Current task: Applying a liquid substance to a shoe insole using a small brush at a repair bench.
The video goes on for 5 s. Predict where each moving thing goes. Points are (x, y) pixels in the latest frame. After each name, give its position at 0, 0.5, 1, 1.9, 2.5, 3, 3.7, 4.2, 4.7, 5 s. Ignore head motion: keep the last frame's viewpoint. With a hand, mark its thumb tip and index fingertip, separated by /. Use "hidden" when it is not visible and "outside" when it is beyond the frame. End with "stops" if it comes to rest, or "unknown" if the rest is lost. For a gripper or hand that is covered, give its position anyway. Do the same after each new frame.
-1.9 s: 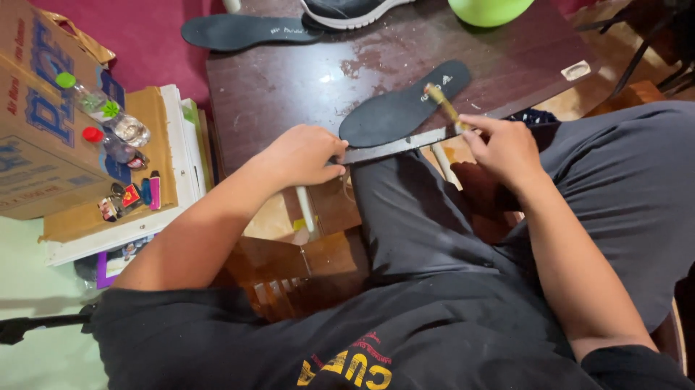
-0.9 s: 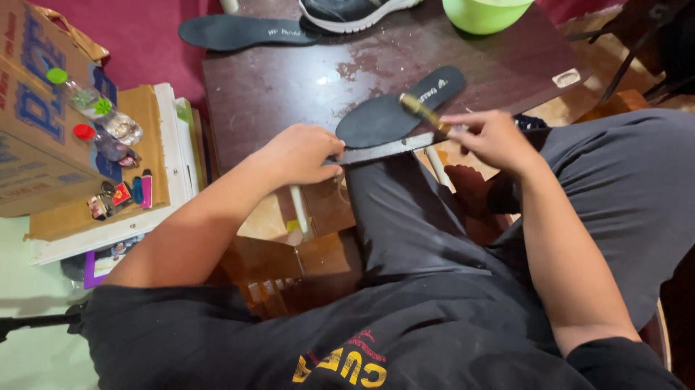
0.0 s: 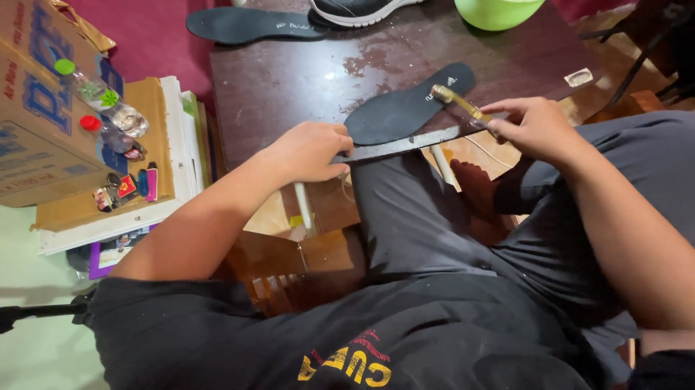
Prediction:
yellow toothbrush: (468, 107) (461, 115) (467, 112) (468, 110) (457, 118) (458, 122) (468, 113) (472, 109) (467, 109) (483, 99)
right hand: (493, 119)/(485, 110) (489, 125)/(481, 116) (494, 128)/(484, 116) (488, 129)/(482, 122) (486, 129)/(478, 119) (487, 133)/(480, 125) (492, 131)/(486, 124) (496, 126)/(489, 120) stops

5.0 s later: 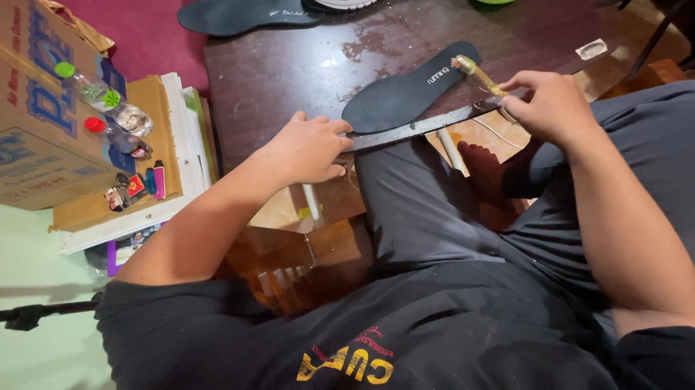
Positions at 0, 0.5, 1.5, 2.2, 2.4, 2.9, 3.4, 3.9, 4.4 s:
yellow toothbrush: (485, 81) (474, 94) (483, 75) (482, 69) (478, 83) (464, 96) (466, 90) (473, 81) (457, 94)
right hand: (501, 107)/(494, 100) (498, 113)/(490, 108) (502, 92)/(494, 87) (500, 87)/(493, 79) (500, 103)/(494, 94) (491, 110)/(488, 103) (487, 110)/(482, 103) (490, 101)/(485, 96) (485, 111)/(478, 99)

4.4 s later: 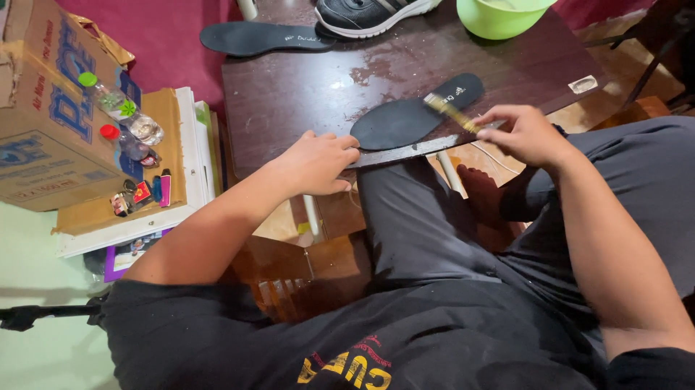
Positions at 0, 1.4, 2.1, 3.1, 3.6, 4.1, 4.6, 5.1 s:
yellow toothbrush: (458, 117) (489, 95) (456, 120) (446, 122) (483, 98) (464, 110) (455, 125) (489, 100)
right hand: (485, 134)/(478, 123) (492, 123)/(490, 114) (480, 139)/(474, 127) (474, 145)/(465, 128) (489, 126)/(484, 111) (491, 130)/(485, 119) (477, 140)/(471, 127) (499, 124)/(492, 124)

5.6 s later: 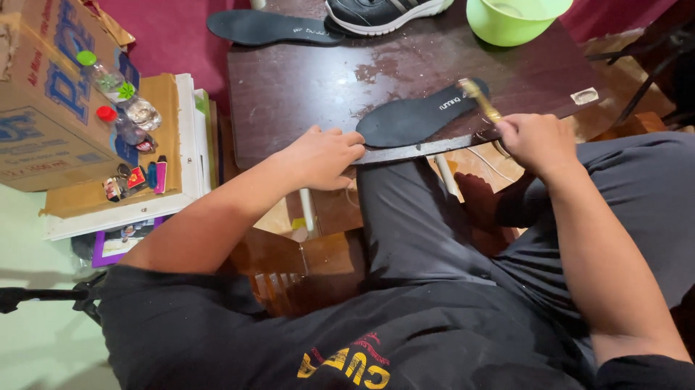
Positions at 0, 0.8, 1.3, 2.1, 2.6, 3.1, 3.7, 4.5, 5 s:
yellow toothbrush: (485, 105) (477, 108) (473, 109) (460, 120) (443, 133) (434, 128) (436, 127) (546, 8) outside
black shoe insole: (421, 117) (421, 117) (421, 117) (421, 117) (421, 117) (421, 117) (422, 120) (418, 131) (417, 132)
left hand: (350, 180)/(355, 160) (350, 179)/(353, 161) (350, 180)/(354, 161) (349, 185)/(354, 159) (349, 184)/(355, 158) (350, 185)/(354, 159) (354, 182)/(374, 136) (350, 174)/(351, 150) (351, 178)/(350, 153)
right hand: (500, 129)/(496, 137) (490, 134)/(484, 127) (494, 131)/(485, 122) (487, 137)/(480, 129) (473, 142)/(467, 132) (462, 140)/(454, 132) (462, 135)/(454, 127) (559, 25)/(553, 23) outside

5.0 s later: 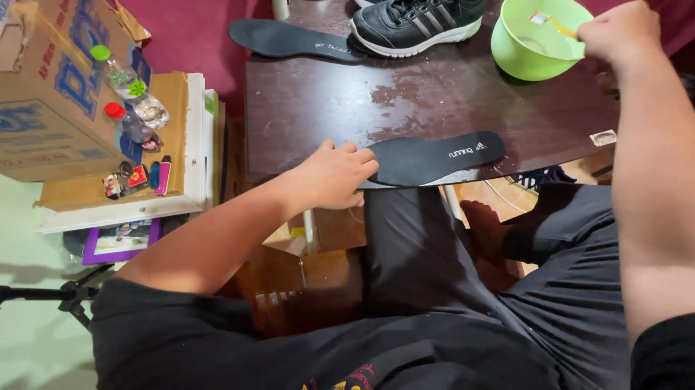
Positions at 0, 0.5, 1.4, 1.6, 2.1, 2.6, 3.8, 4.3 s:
yellow toothbrush: (560, 28) (578, 34) (564, 70) (561, 73) (499, 153) (448, 190) (454, 150) (483, 165)
black shoe insole: (432, 158) (434, 155) (432, 157) (432, 157) (444, 153) stops
left hand: (362, 199)/(363, 174) (363, 196)/(368, 169) (363, 198)/(370, 170) (364, 197)/(371, 170) (373, 192)/(391, 161) (384, 182)/(387, 169) (380, 182)/(382, 162) (381, 192)/(393, 169)
right hand: (583, 35)/(580, 37) (600, 45)/(588, 47) (579, 94)/(573, 83) (573, 102)/(571, 87) (526, 190)/(519, 170) (473, 221)/(469, 202) (466, 187)/(459, 174) (496, 210)/(489, 190)

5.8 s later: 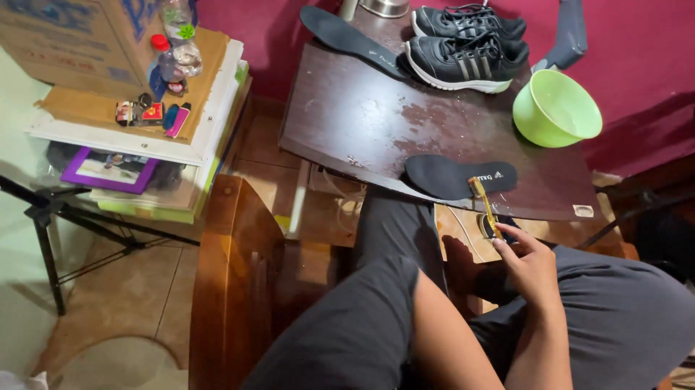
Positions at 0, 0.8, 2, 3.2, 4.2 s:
yellow toothbrush: (486, 207) (483, 206) (509, 202) (469, 211) (513, 213)
left hand: (529, 350)/(531, 339) (537, 328)/(551, 305) (398, 186)/(407, 188) (400, 187)/(412, 195) (404, 186)/(413, 194)
right hand: (497, 242)/(498, 225) (493, 243)/(495, 225) (501, 231)/(503, 217) (495, 234)/(493, 224) (513, 242)/(516, 236)

